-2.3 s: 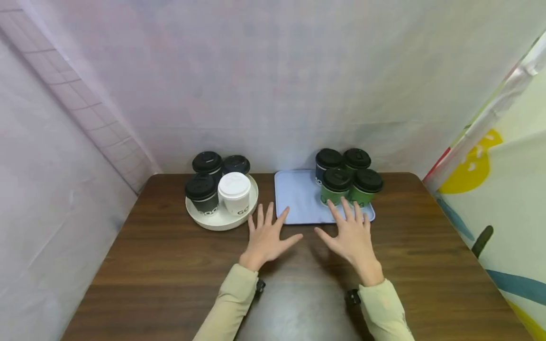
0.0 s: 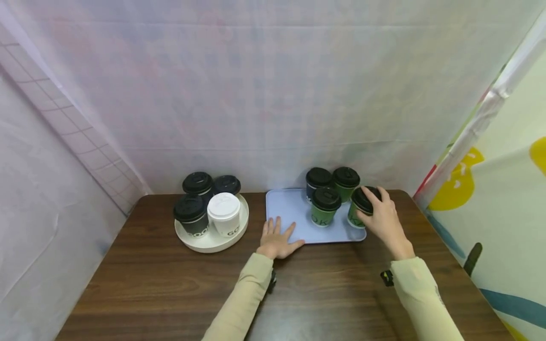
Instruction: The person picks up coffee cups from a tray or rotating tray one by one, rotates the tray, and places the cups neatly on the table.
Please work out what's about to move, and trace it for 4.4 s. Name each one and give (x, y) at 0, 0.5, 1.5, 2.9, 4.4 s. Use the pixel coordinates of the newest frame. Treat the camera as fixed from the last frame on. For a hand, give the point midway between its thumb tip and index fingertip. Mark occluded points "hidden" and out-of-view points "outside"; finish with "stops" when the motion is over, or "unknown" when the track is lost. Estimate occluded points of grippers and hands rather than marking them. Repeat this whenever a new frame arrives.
green coffee cup with black lid: (361, 207) (386, 221) (400, 236) (407, 235) (407, 235)
right hand: (357, 199) (382, 213) (395, 226) (341, 180) (344, 182)

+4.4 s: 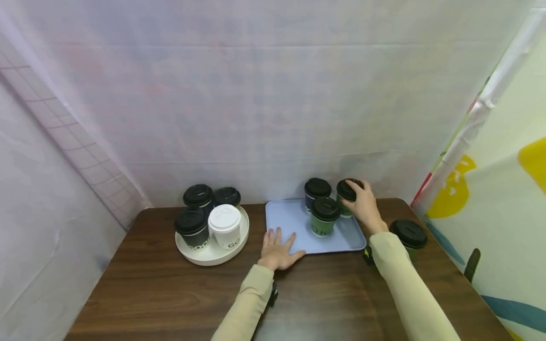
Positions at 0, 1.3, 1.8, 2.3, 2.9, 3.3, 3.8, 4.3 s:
green coffee cup with black lid: (347, 196) (360, 227) (374, 248) (402, 270) (420, 276) (423, 275) stops
right hand: (342, 190) (355, 220) (369, 241) (397, 262) (414, 269) (417, 268) (422, 266) (420, 253)

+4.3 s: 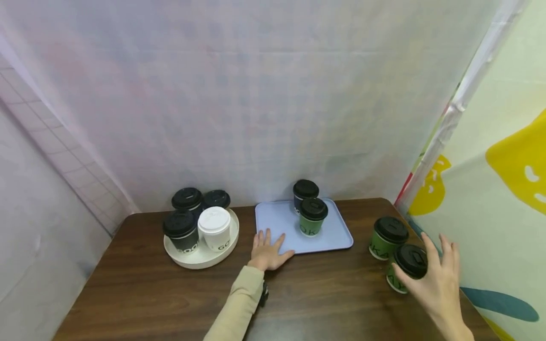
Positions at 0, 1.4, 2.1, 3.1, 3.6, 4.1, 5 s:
green coffee cup with black lid: (312, 217) (308, 216) (309, 217) (326, 225) (336, 230) (348, 240) (354, 247)
right hand: (402, 246) (299, 209) (301, 211) (318, 219) (328, 222) (341, 231) (346, 238)

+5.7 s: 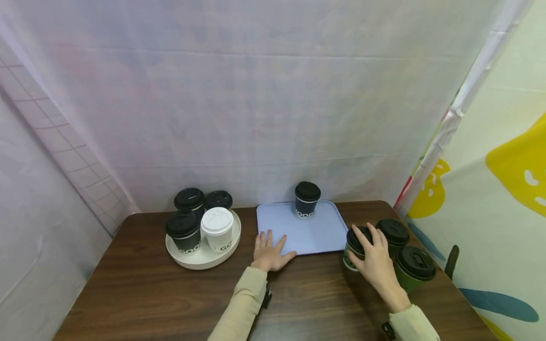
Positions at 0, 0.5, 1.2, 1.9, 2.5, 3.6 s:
right hand: (348, 239) (343, 235) (295, 207) (295, 191) (295, 192) (297, 198)

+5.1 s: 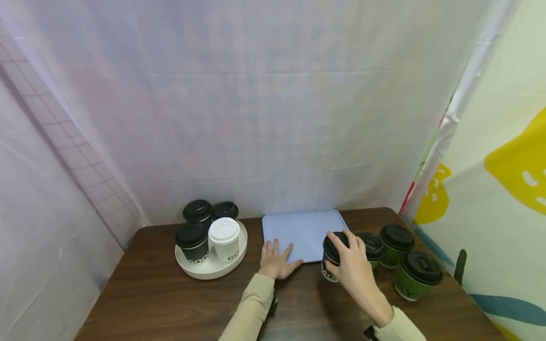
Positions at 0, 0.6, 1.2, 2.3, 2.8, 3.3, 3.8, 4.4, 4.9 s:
dark coffee cup with black lid: (334, 257) (366, 284) (378, 285) hidden (384, 282) stops
left hand: (294, 251) (295, 252) (295, 251) (293, 247) (266, 265) (216, 273) (191, 262) stops
right hand: (324, 246) (355, 272) (366, 275) (351, 251) (282, 230) (247, 228) (230, 226) (215, 231) (217, 230)

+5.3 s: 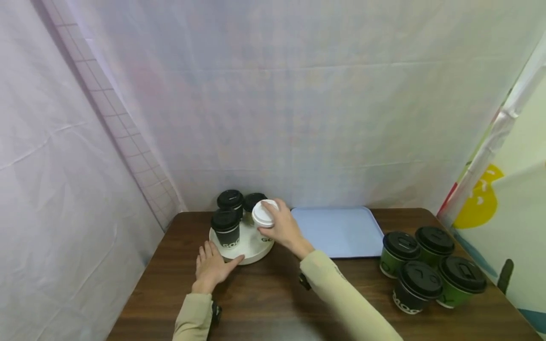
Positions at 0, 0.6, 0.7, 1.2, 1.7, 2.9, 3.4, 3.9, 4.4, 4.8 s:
white coffee cup with white lid: (265, 220) (301, 227) (307, 229) (331, 239) (348, 252) (357, 253) stops
right hand: (258, 215) (293, 221) (299, 223) (322, 233) (340, 244) (350, 247) (319, 243) (276, 237) (241, 224) (231, 224)

